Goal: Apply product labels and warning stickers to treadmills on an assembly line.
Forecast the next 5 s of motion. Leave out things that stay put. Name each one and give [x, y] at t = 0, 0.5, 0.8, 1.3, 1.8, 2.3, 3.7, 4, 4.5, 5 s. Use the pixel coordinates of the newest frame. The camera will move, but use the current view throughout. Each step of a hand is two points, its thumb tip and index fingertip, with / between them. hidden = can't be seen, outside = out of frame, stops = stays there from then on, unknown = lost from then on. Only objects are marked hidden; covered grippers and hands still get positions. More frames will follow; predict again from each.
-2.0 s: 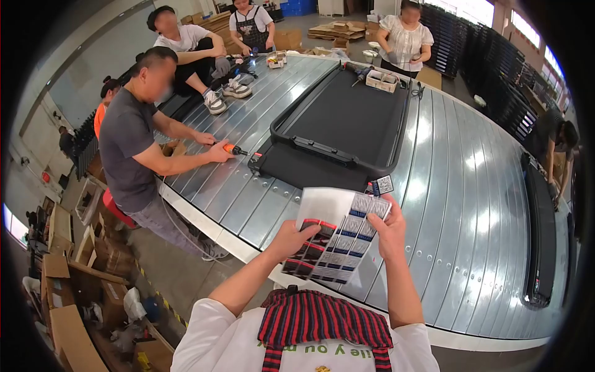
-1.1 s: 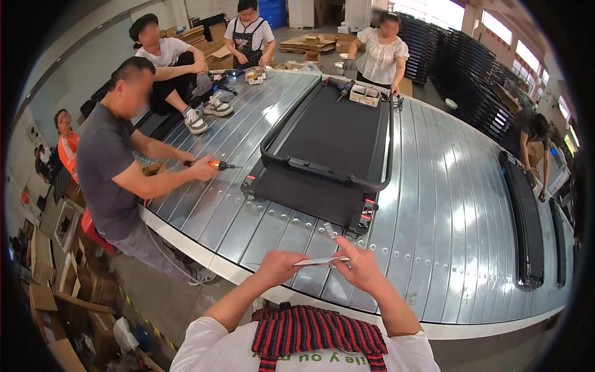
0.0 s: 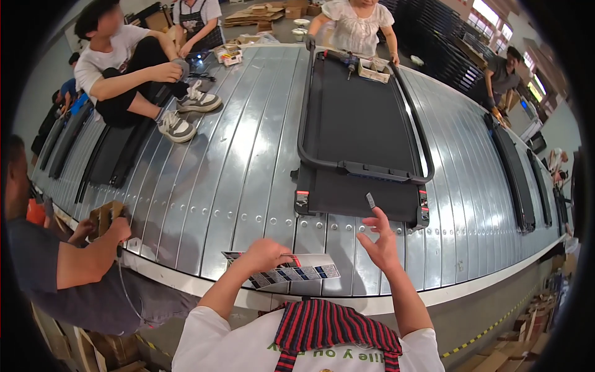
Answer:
sheets of QR labels and warning stickers: [284, 268] [275, 264] [278, 256] [272, 234] [278, 222] [278, 222] [277, 218] stops
blue and white QR code label: [370, 200] [336, 185] [322, 205] [329, 185] [305, 181] stops
left hand: [291, 261]/[289, 258] [281, 256]/[279, 255] [284, 250]/[282, 248] [272, 229]/[273, 228] [287, 211]/[286, 212] [284, 212]/[285, 212] [290, 205]/[289, 206] [293, 206]/[291, 207] [286, 206]/[287, 206] [284, 206]/[284, 206]
right hand: [360, 235]/[375, 207] [334, 234]/[345, 193] [334, 236]/[329, 211] [331, 206]/[336, 198] [313, 186]/[313, 189] stops

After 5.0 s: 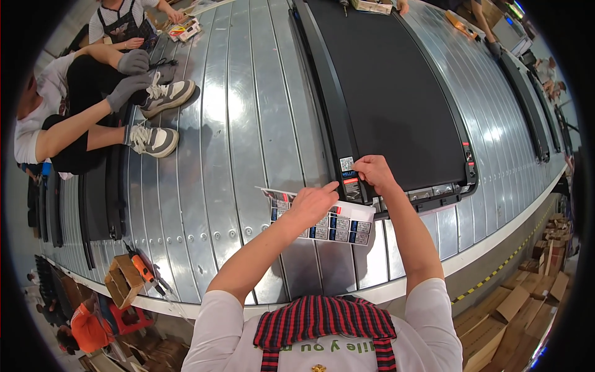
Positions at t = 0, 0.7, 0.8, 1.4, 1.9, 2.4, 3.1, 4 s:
sheets of QR labels and warning stickers: [321, 219] [320, 217] [319, 216] [262, 235] [269, 269] [256, 268] [301, 283] [292, 284]
left hand: [325, 202]/[326, 201] [336, 198]/[332, 196] [337, 197]/[333, 195] [236, 237]/[241, 226] [237, 269]/[248, 257] [217, 280]/[228, 268] [265, 306]/[273, 289] [263, 311]/[269, 294]
right hand: [354, 167]/[355, 170] [351, 167]/[356, 164] [351, 165]/[354, 154] [323, 179]/[332, 164] [313, 279]/[308, 276] [307, 276]/[302, 272] [370, 268]/[366, 270] [371, 247]/[373, 249]

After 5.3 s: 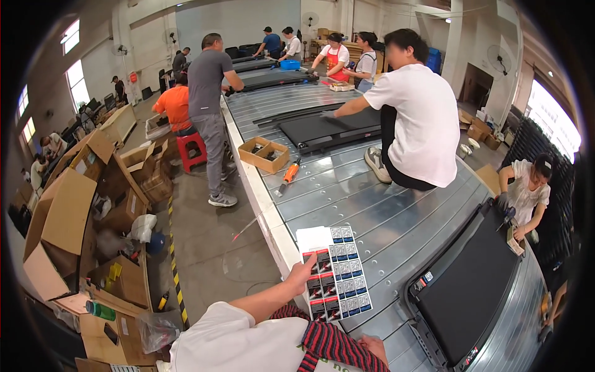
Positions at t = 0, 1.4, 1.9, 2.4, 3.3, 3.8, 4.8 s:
sheets of QR labels and warning stickers: [334, 272] [314, 311] [335, 332] [390, 366] [398, 356] [400, 356] [384, 348]
left hand: [314, 254]/[320, 261] [299, 308]/[301, 305] [323, 334]/[322, 331] [380, 366]/[371, 359] [388, 356]/[377, 348] [388, 354]/[379, 347] [376, 345]/[370, 340]
right hand: [365, 335]/[360, 342] [362, 321]/[358, 330] [359, 324]/[355, 331] [409, 355]/[406, 363] [407, 362]/outside [413, 363]/[408, 371] [455, 349]/[454, 344]

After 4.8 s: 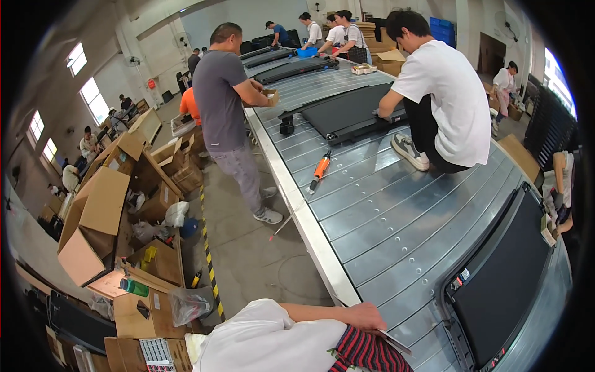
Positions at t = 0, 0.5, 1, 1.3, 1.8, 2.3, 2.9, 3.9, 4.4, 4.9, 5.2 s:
sheets of QR labels and warning stickers: [389, 339] [387, 325] [381, 314] [378, 318] [413, 292] [423, 302] [426, 284] [432, 281] [443, 299] [450, 287] [442, 282]
red and black warning sticker: hidden hidden hidden hidden [393, 275] [401, 285] [413, 270] [421, 293] [430, 314] hidden hidden
left hand: [379, 335]/[375, 328] [380, 324]/[374, 315] [370, 313]/[370, 309] [368, 311]/[368, 308] [403, 276]/[405, 278] [410, 286]/[414, 284] [420, 274]/[422, 275] [427, 279]/[426, 274] [438, 299]/[435, 296] [445, 302]/[444, 298] [438, 299]/[436, 299]
right hand: [459, 353]/[460, 346] [476, 323]/[463, 322] [488, 325]/[461, 334] [488, 312]/[462, 329] [416, 358]/[419, 349] [431, 348]/[436, 340] [436, 306]/[444, 299] [422, 298]/[427, 295] [434, 315]/[436, 313] [432, 314]/[434, 310] [428, 310]/[430, 307]

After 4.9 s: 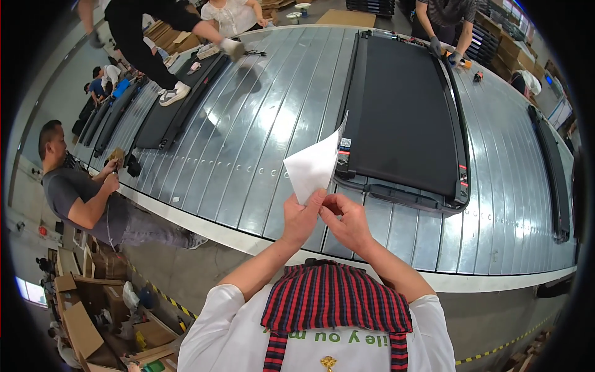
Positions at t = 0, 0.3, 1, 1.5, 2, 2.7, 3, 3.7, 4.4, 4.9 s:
sheets of QR labels and warning stickers: [316, 172] [305, 174] [286, 175] [281, 182] [317, 194] [307, 192] [309, 185] [285, 191] [276, 216] [314, 235]
red and black warning sticker: hidden hidden hidden hidden [307, 210] [291, 208] [283, 213] [326, 139] [332, 140] [323, 198]
left hand: [320, 190]/[322, 185] [313, 193]/[316, 193] [297, 191]/[300, 193] [292, 195]/[295, 199] [299, 201]/[304, 200] [293, 197]/[296, 195] [290, 199]/[294, 196] [258, 190]/[265, 185] [261, 209]/[265, 202] [306, 239]/[307, 233]
right hand: [322, 209]/[323, 204] [316, 209]/[318, 204] [300, 206]/[301, 203] [297, 209]/[298, 209] [310, 212]/[309, 213] [304, 220]/[302, 212] [293, 209]/[286, 203] [317, 186]/[330, 155] [307, 205]/[330, 156] [332, 234]/[329, 207]

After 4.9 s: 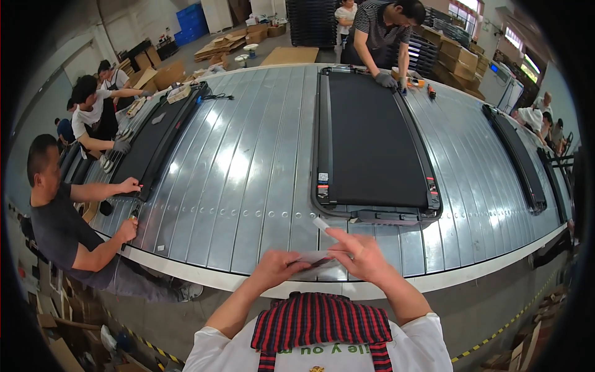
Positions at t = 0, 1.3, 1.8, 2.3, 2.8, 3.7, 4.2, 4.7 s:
sheets of QR labels and warning stickers: [314, 260] [284, 270] [281, 265] [304, 280] [364, 278] [310, 280] [318, 279] [358, 278]
red and black warning sticker: [321, 224] [277, 247] [286, 244] [304, 260] hidden hidden [316, 263] [359, 261]
left hand: [305, 266]/[305, 260] [270, 274]/[277, 272] [269, 269]/[273, 267] [300, 286]/[301, 280] [348, 282]/[347, 281] [296, 284]/[296, 281] [306, 283]/[305, 281] [347, 285]/[345, 283]
right hand: [332, 256]/[329, 231] [293, 273]/[283, 250] [293, 267]/[289, 247] [320, 278]/[312, 261] [373, 281]/[373, 261] [316, 284]/[312, 266] [327, 281]/[322, 262] [368, 276]/[363, 261]

